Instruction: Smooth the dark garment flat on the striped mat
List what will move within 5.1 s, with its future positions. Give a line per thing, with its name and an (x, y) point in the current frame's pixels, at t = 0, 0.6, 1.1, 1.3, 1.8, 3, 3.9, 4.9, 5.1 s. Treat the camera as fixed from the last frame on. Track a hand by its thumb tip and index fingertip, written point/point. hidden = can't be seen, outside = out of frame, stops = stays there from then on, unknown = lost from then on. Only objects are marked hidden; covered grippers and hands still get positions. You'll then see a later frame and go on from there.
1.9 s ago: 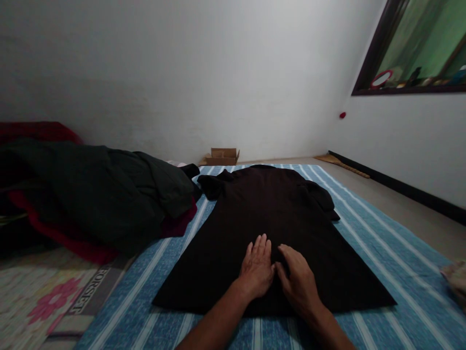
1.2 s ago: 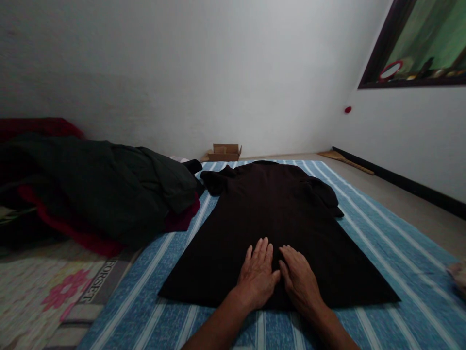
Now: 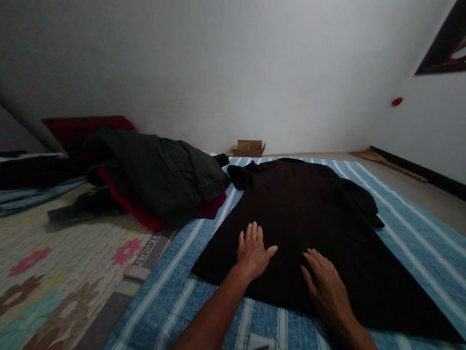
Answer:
dark long-sleeved garment: (295, 222) (295, 222) (295, 222) (295, 222) (295, 222) (295, 222) (295, 222) (335, 152) (330, 157)
right hand: (303, 268)/(302, 256) (303, 268)/(301, 256) (303, 269)/(301, 256) (305, 269)/(304, 256) (304, 272)/(303, 258) (302, 262)/(298, 248) (373, 213)/(376, 214) (427, 171)/(428, 174) (431, 172)/(434, 174)

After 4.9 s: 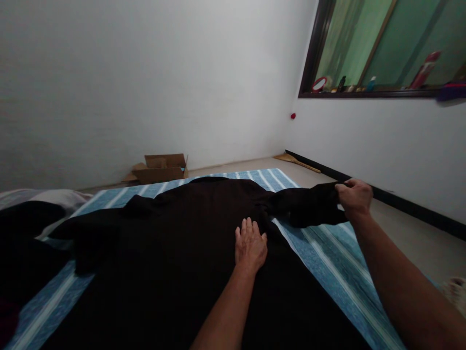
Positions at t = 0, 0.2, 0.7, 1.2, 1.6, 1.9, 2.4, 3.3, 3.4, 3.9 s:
right hand: (337, 185)/(338, 188) (339, 185)/(341, 186) (283, 223)/(283, 208) (288, 197)/(285, 192) (283, 207)/(283, 196) (270, 212)/(276, 216) (272, 209)/(276, 209) (269, 221)/(274, 211) (269, 226)/(273, 216) (278, 234)/(281, 233)

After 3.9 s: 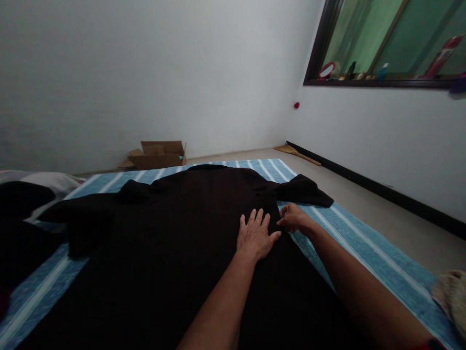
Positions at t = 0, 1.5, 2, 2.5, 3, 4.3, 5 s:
dark long-sleeved garment: (204, 246) (201, 286) (191, 285) (191, 285) (198, 244) (201, 239) (202, 238)
right hand: (276, 224)/(280, 223) (312, 299)/(301, 297) (309, 311)/(299, 289) (272, 229)/(267, 233) (263, 215)/(259, 214) stops

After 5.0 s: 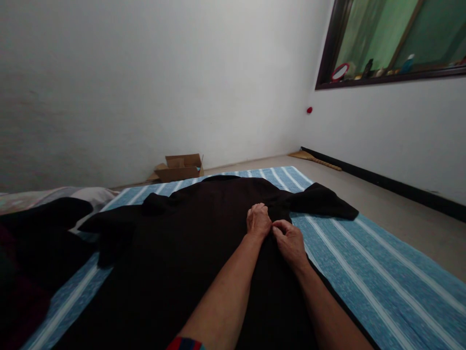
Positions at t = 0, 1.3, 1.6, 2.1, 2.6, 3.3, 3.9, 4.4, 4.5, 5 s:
right hand: (275, 228)/(270, 228) (275, 228)/(270, 228) (276, 227)/(271, 227) (280, 208)/(281, 210) (271, 205)/(275, 207) (274, 206)/(274, 208) (272, 206)/(275, 207) (273, 206)/(273, 209) (274, 208)/(273, 210) (279, 212)/(275, 211)

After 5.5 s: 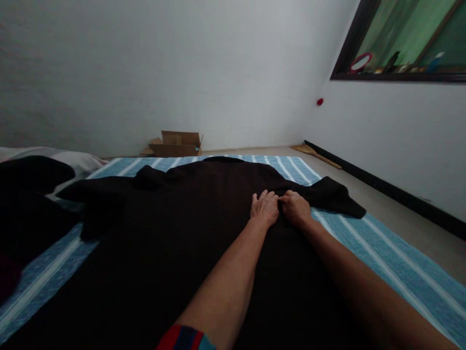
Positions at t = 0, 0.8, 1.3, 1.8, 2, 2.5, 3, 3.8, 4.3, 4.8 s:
dark long-sleeved garment: (216, 234) (214, 235) (211, 236) (220, 252) (220, 252) (220, 252) (220, 252) (220, 252) (216, 272) (208, 267)
left hand: (275, 203)/(280, 199) (277, 207)/(279, 197) (279, 205)/(278, 197) (284, 205)/(277, 195) (284, 204)/(278, 195) (290, 202)/(278, 193) (290, 202)/(278, 194) (190, 252)/(194, 242) (119, 244)/(116, 250) (121, 234)/(112, 240)
right hand: (283, 202)/(278, 203) (281, 206)/(279, 206) (281, 239)/(278, 235) (291, 323)/(292, 281) (292, 324)/(293, 281) (293, 321)/(293, 278) (293, 323)/(293, 280) (318, 340)/(293, 314) unknown

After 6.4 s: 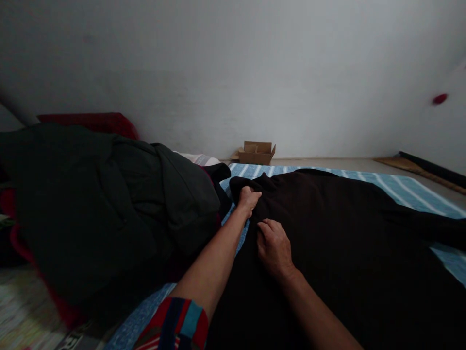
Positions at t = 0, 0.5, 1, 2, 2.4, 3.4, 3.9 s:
dark long-sleeved garment: (320, 248) (321, 247) (322, 249) (324, 252) (326, 253) (327, 254) (327, 259)
left hand: (263, 193)/(259, 192) (254, 193)/(253, 190) (265, 202)/(258, 200) (268, 214)/(261, 209) (262, 209)/(253, 210) stops
right hand: (261, 233)/(255, 226) (255, 237)/(249, 231) (251, 241)/(246, 237) (236, 276)/(228, 277) (231, 285)/(225, 286) (214, 314)/(204, 318) outside

